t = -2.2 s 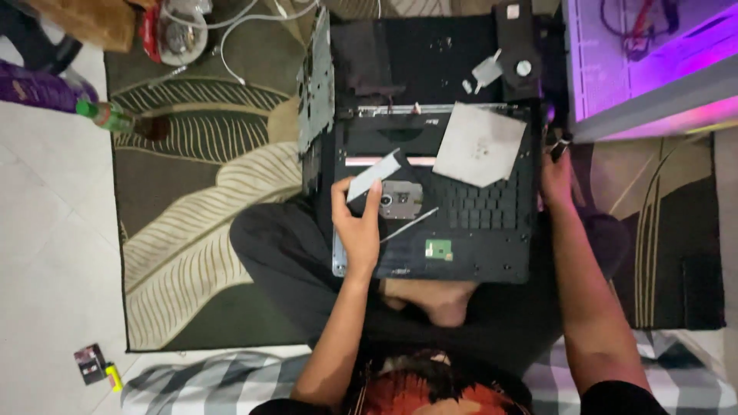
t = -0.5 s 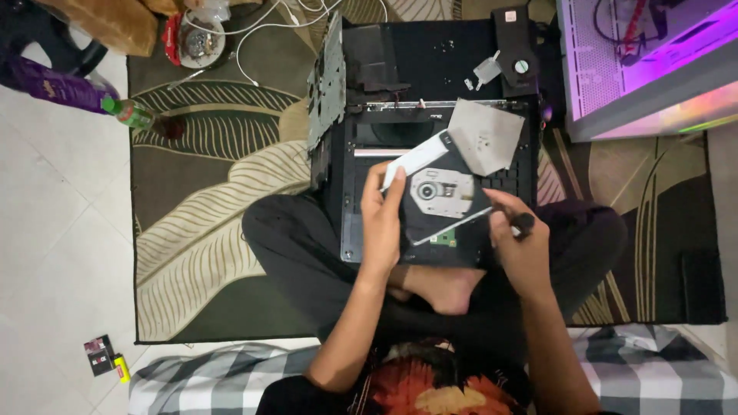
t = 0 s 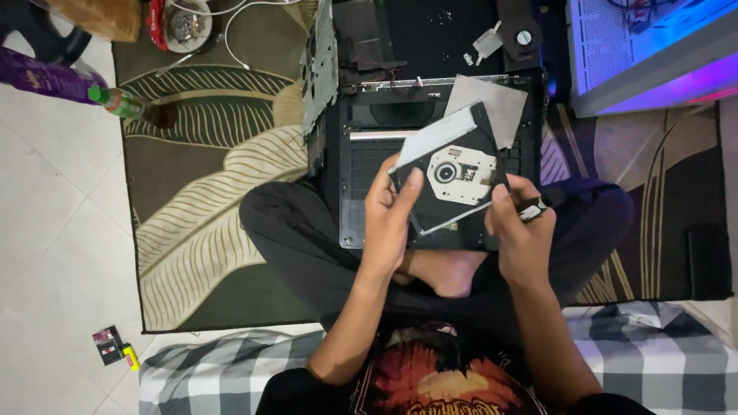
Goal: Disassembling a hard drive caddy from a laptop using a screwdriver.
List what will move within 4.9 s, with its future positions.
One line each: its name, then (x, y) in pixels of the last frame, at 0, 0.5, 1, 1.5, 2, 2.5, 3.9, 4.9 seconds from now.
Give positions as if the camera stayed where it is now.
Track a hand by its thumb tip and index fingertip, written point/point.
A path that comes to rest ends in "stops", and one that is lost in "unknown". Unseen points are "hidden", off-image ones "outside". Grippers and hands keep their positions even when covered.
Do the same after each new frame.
laptop optical drive: (452, 173) (410, 179) (411, 176) (418, 174) (432, 179) (430, 176) (362, 248) (464, 181)
grey metal cover plate: (491, 108) (491, 108) (491, 108) (491, 108) (491, 108) (491, 108) (484, 140) (496, 177)
black and white screwdriver: (532, 210) (476, 205) (433, 214) (443, 209) (448, 212) (455, 206) (422, 172) (422, 172)
left hand: (415, 171)/(411, 150) (381, 174)/(367, 157) (384, 175)/(385, 154) (390, 173)/(392, 153) (406, 181)/(406, 163) (408, 182)/(408, 162) (334, 234)/(344, 220) (400, 189)/(453, 164)
right hand: (497, 186)/(491, 177) (467, 199)/(466, 189) (440, 222)/(439, 181) (437, 224)/(438, 180) (434, 229)/(438, 184) (437, 226)/(443, 183) (463, 142)/(460, 116) (545, 167)/(558, 146)

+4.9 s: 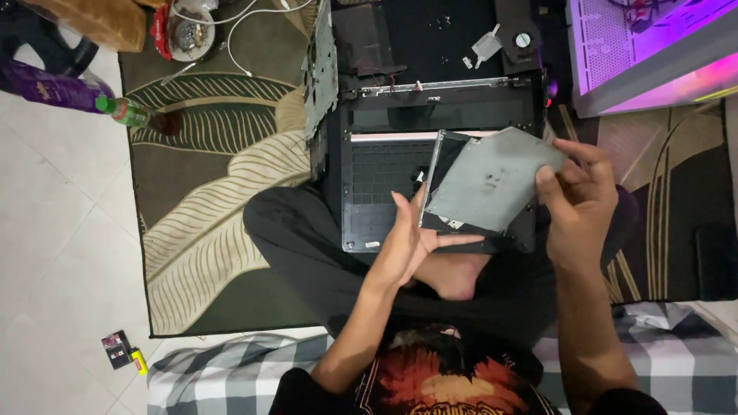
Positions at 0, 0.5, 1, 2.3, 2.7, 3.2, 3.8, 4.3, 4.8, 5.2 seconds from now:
laptop optical drive: (461, 184) (464, 191) (461, 188) (459, 188) (437, 184) (438, 178) (441, 177) (440, 177) (442, 182) (445, 190)
grey metal cover plate: (494, 180) (478, 187) (471, 184) (487, 192) (519, 136) (483, 167) (461, 185) (460, 183) (452, 187) (443, 190)
left hand: (398, 194)/(451, 168) (395, 201)/(449, 175) (395, 201)/(446, 173) (405, 224)/(448, 178) (367, 201)/(414, 172) (373, 203)/(412, 176) (384, 211)/(421, 173) (384, 210)/(419, 173) (385, 209)/(420, 173) (426, 209)/(421, 172)
right hand: (543, 168)/(555, 148) (520, 169)/(525, 150) (513, 166)/(519, 147) (516, 166)/(526, 143) (518, 189)/(538, 146) (501, 187)/(544, 132) (478, 195)/(501, 140) (480, 197)/(501, 140) (473, 197)/(491, 142) (472, 202)/(488, 146)

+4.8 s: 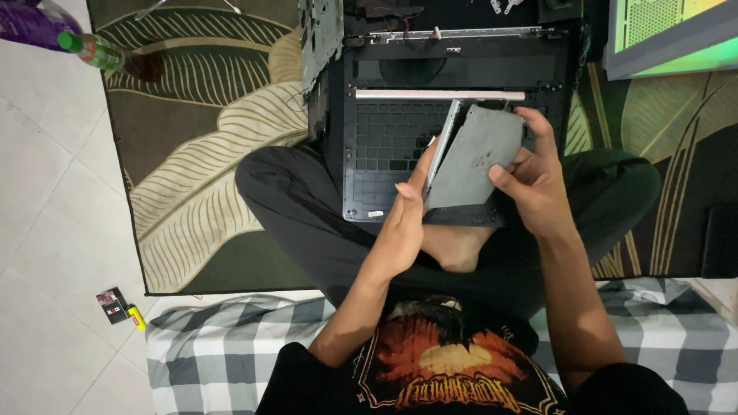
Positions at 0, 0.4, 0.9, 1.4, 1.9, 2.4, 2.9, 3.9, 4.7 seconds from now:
laptop optical drive: (467, 152) (467, 160) (446, 170) (446, 173) (428, 195) (440, 192) (449, 201) (408, 172) (451, 147)
grey metal cover plate: (475, 158) (468, 163) (448, 171) (447, 174) (437, 204) (447, 198) (452, 206) (408, 172) (451, 147)
black and white screwdriver: (430, 141) (430, 141) (430, 141) (430, 141) (430, 141) (430, 141) (430, 141) (572, 124) (530, 146)
left hand: (401, 183)/(440, 140) (446, 183)/(441, 139) (416, 185)/(406, 150) (417, 188)/(410, 151) (407, 217)/(398, 199) (410, 200)/(411, 194) (419, 199)/(426, 188) (384, 168)/(379, 148) (447, 149)/(421, 111)
right hand: (494, 168)/(523, 106) (493, 174)/(519, 111) (496, 178)/(490, 170) (506, 185)/(493, 180) (502, 211)/(506, 197) (503, 203)/(513, 190) (504, 198)/(496, 191) (543, 142)/(534, 130) (517, 177)/(500, 164)

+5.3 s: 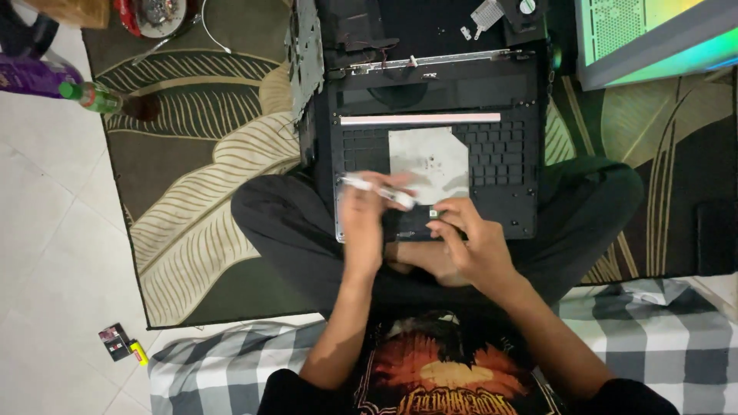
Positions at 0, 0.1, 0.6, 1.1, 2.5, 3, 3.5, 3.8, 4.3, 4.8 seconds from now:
black and white screwdriver: (381, 190) (331, 179) (368, 170) (367, 170) (360, 168) (406, 135) (495, 7) (478, 2) (469, 4) (458, 115)
left hand: (374, 181)/(383, 178) (309, 172)/(328, 167) (367, 165)/(372, 163) (367, 165)/(374, 163) (356, 163)/(345, 155) (383, 170)/(373, 156) (410, 171)/(401, 137) (408, 168)/(400, 136) (408, 168)/(400, 136) (400, 173)/(392, 145)
right hand: (433, 223)/(434, 210) (439, 216)/(442, 207) (451, 86)/(450, 85) (432, 77)/(434, 73) (399, 181)/(391, 166) (413, 155)/(433, 86) (479, 17)/outside (467, 14)/outside (459, 17)/outside (442, 128)/(497, 81)

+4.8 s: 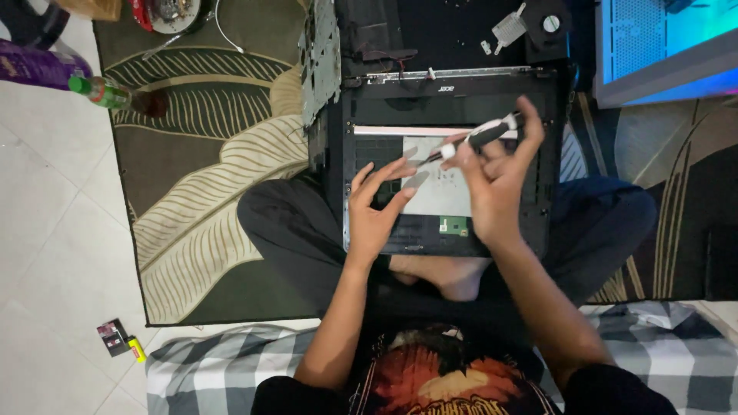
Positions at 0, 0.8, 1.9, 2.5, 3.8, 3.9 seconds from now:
black and white screwdriver: (477, 137) (466, 176) (443, 194) (510, 140) (489, 136) (488, 134)
left hand: (413, 190)/(406, 160) (419, 192)/(413, 189) (422, 194)/(417, 191) (432, 200)/(419, 186) (442, 201)/(428, 160) (442, 201)/(428, 160)
right hand: (459, 148)/(519, 103) (454, 182)/(513, 149) (430, 197)/(454, 175) (496, 147)/(549, 119) (474, 144)/(504, 108) (470, 143)/(507, 103)

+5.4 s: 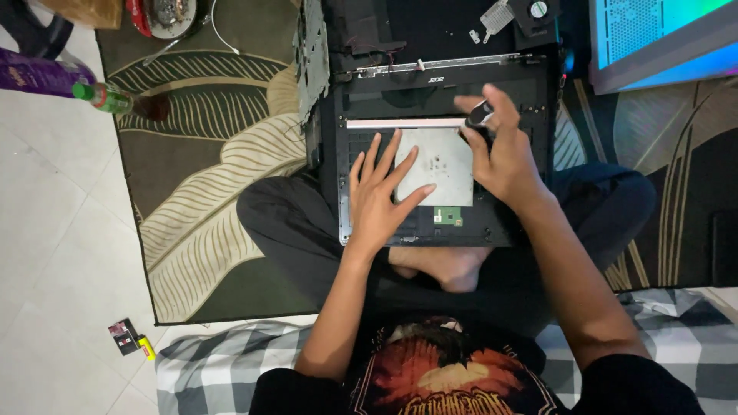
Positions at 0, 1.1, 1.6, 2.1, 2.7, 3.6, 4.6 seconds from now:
black and white screwdriver: (479, 115) (475, 121) (473, 122) outside outside (458, 146) (447, 164)
left hand: (436, 189)/(419, 150) (435, 188)/(418, 149) (435, 189)/(418, 150) (430, 188)/(418, 147) (426, 188)/(416, 147) (413, 177)/(410, 170) (414, 182)/(409, 179)
right hand: (463, 127)/(490, 84) (465, 132)/(486, 94) (467, 131)/(484, 98) outside (458, 10)/outside (438, 154)/(494, 113) (425, 175)/(473, 135)

